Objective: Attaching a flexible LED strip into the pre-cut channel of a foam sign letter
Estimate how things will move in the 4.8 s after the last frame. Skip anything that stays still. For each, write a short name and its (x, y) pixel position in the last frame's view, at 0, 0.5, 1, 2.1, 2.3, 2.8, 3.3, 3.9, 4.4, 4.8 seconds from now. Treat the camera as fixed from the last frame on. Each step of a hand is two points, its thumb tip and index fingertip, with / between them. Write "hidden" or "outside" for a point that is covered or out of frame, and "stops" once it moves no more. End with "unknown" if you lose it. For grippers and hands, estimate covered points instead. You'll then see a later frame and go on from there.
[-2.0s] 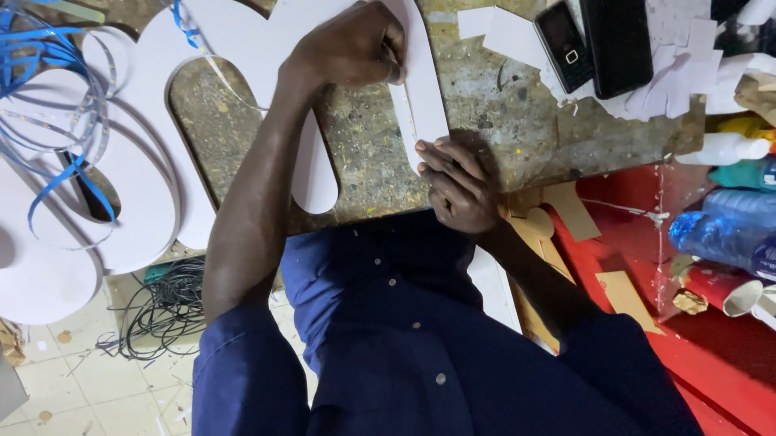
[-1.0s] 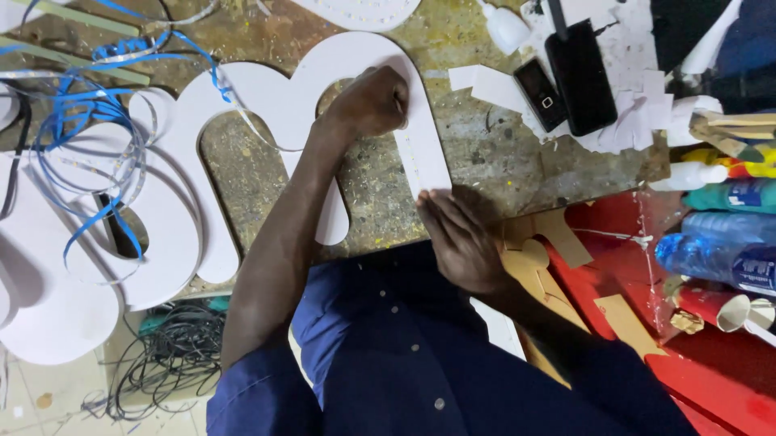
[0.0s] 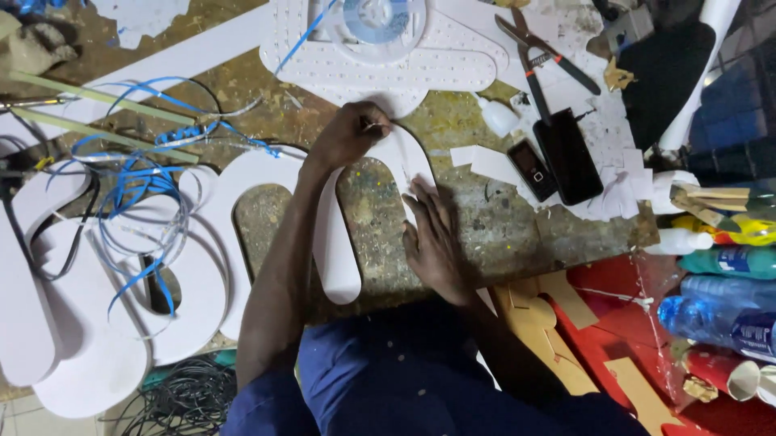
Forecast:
flexible white LED strip: (398, 151) (392, 148) (389, 144) (397, 150) (397, 150) (389, 148) (374, 142) (372, 144) stops
left hand: (387, 130)/(392, 125) (386, 126)/(388, 124) (383, 126)/(388, 123) (397, 123)/(402, 123) (390, 127)/(397, 127) (385, 133)/(391, 130) (361, 144)/(371, 136) (352, 144)/(363, 139) (353, 152)/(360, 139) (354, 155)/(358, 144)
right hand: (407, 225)/(402, 198) (396, 225)/(395, 190) (379, 218)/(386, 180) (406, 209)/(406, 190) (401, 208)/(404, 187) (391, 194)/(396, 168) (391, 191)/(388, 157) (381, 184)/(385, 149) (381, 187)/(384, 151) (387, 186)/(386, 151)

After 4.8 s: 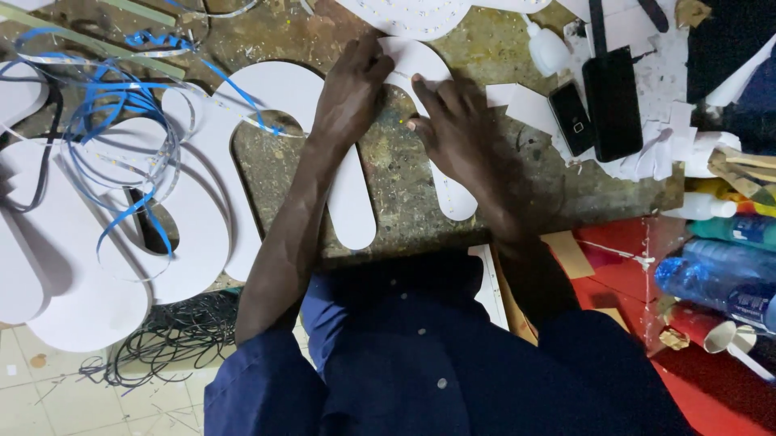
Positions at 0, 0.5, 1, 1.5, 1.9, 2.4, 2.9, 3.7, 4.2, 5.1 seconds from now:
white foam letter m: (349, 157) (349, 157) (349, 157) (349, 157) (349, 157) (349, 157) (349, 157) (349, 157) (362, 153) (450, 93)
flexible white LED strip: (401, 75) (392, 82) (366, 69) (358, 70) (350, 69) (340, 84) (346, 102) (344, 105) (364, 121) (395, 91)
left hand: (375, 80)/(382, 68) (379, 86)/(383, 75) (364, 98)/(348, 83) (352, 94)/(357, 86) (346, 112)/(339, 88) (331, 118)/(321, 100) (343, 138)/(344, 130) (363, 149)/(342, 119) (369, 163)/(352, 145) (329, 136)/(325, 128)
right hand: (412, 122)/(417, 79) (413, 119)/(408, 76) (427, 105)/(397, 70) (413, 106)/(382, 76) (403, 100)/(369, 76) (399, 98)/(360, 88) (397, 103)/(353, 96) (389, 104)/(341, 90) (378, 140)/(370, 96) (521, 96)/(563, 60)

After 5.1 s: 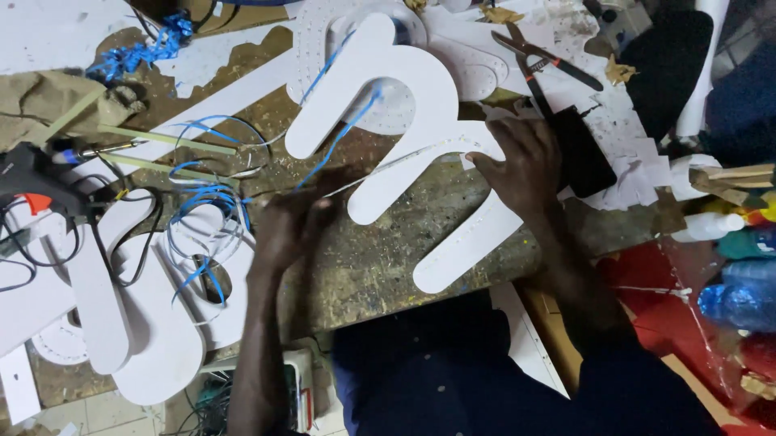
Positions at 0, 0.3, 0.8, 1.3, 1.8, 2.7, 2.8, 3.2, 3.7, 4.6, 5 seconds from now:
white foam letter m: (412, 157) (390, 152) (388, 169) stops
flexible white LED strip: (382, 167) (360, 152) (381, 173) (390, 175) (387, 172) (384, 170) (384, 171) (385, 182) (371, 186) (352, 200) (348, 201)
left hand: (329, 200)/(328, 196) (179, 199)/(151, 174) (385, 196)/(373, 175) (379, 185)/(375, 187) (379, 177)/(372, 180) (376, 178)/(372, 184) (377, 180)/(372, 185) (380, 180)/(373, 188) (364, 189)/(355, 200) (320, 215)/(312, 229) (321, 215)/(310, 225)
right hand: (465, 150)/(489, 121) (447, 162)/(467, 137) (420, 184)/(424, 165) (405, 176)/(401, 171) (405, 175)/(399, 167) (410, 184)/(397, 172) (409, 186)/(394, 172) (411, 189)/(387, 171) (411, 188)/(382, 177) (410, 191)/(384, 181) (387, 183)/(375, 182)

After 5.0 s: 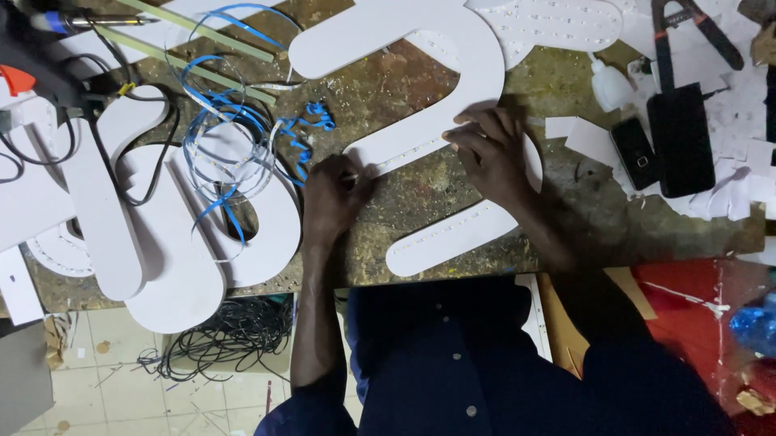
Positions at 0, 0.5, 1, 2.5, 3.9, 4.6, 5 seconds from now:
flexible white LED strip: (406, 155) (407, 157) (375, 171) (390, 204) (389, 200) (379, 199) (377, 192)
left hand: (376, 170)/(357, 176) (371, 167)/(353, 185) (370, 169)/(353, 186) (388, 205)/(381, 212) (384, 198)/(375, 196) (378, 179)/(382, 177) (376, 176)/(380, 168)
right hand: (457, 143)/(445, 140) (460, 140)/(447, 139) (401, 183)/(381, 173) (411, 198)/(402, 203) (400, 206)/(397, 208) (401, 205)/(388, 204) (400, 207)/(381, 197)

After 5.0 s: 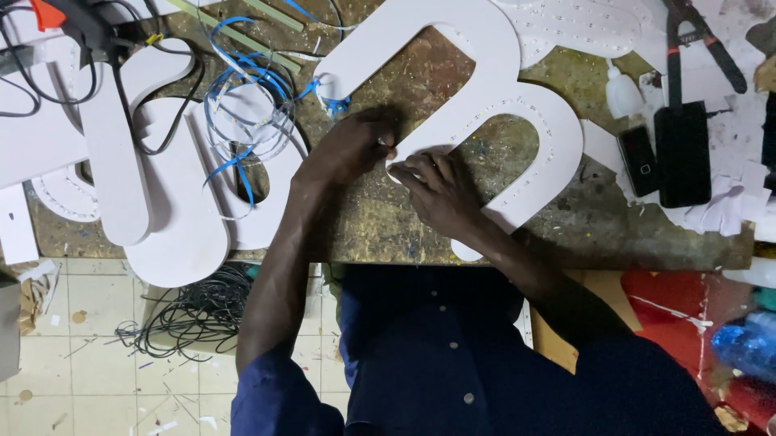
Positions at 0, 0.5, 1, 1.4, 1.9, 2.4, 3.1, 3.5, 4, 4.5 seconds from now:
white foam letter m: (463, 109) (463, 109) (463, 109) (463, 109) (463, 109) (463, 109) (463, 109) (482, 123) (460, 114) (478, 128)
flexible white LED strip: (390, 170) (390, 172) (397, 174) (397, 157) (392, 157) (389, 155) (425, 166) (502, 249) (540, 251) (478, 166)
left hand: (392, 153)/(396, 146) (410, 144)/(428, 139) (406, 148)/(428, 140) (386, 169)/(403, 142) (385, 158)/(397, 149) (395, 152)/(403, 148) (418, 151)/(429, 133) (444, 195)/(456, 159) (401, 169)/(406, 158) (327, 43)/(319, 51)
right hand: (411, 187)/(394, 174) (412, 188)/(392, 169) (411, 188)/(392, 170) (410, 185)/(396, 172) (410, 187)/(396, 178) (408, 188)/(394, 178) (470, 178)/(492, 141) (469, 149)/(483, 120) (476, 134)/(472, 111) (493, 136)/(488, 114)

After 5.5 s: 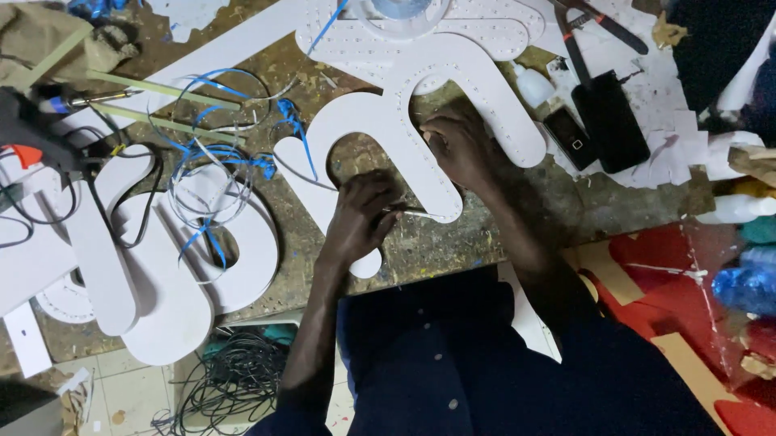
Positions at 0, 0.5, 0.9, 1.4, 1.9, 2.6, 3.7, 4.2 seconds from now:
flexible white LED strip: (415, 212) (417, 214) (416, 211) (413, 210) (401, 221) stops
left hand: (406, 215)/(401, 196) (410, 213)/(404, 200) (405, 201)/(400, 192) (408, 200)/(398, 189) (389, 164)/(384, 138) (409, 184)/(402, 158) (340, 210)/(320, 182) (339, 215)/(321, 183)
right hand: (431, 132)/(419, 124) (430, 133)/(418, 129) (433, 132)/(423, 127) (431, 125)/(420, 123) (426, 131)/(421, 130) (428, 133)/(421, 131) (427, 183)/(424, 178) (423, 183)/(419, 181)

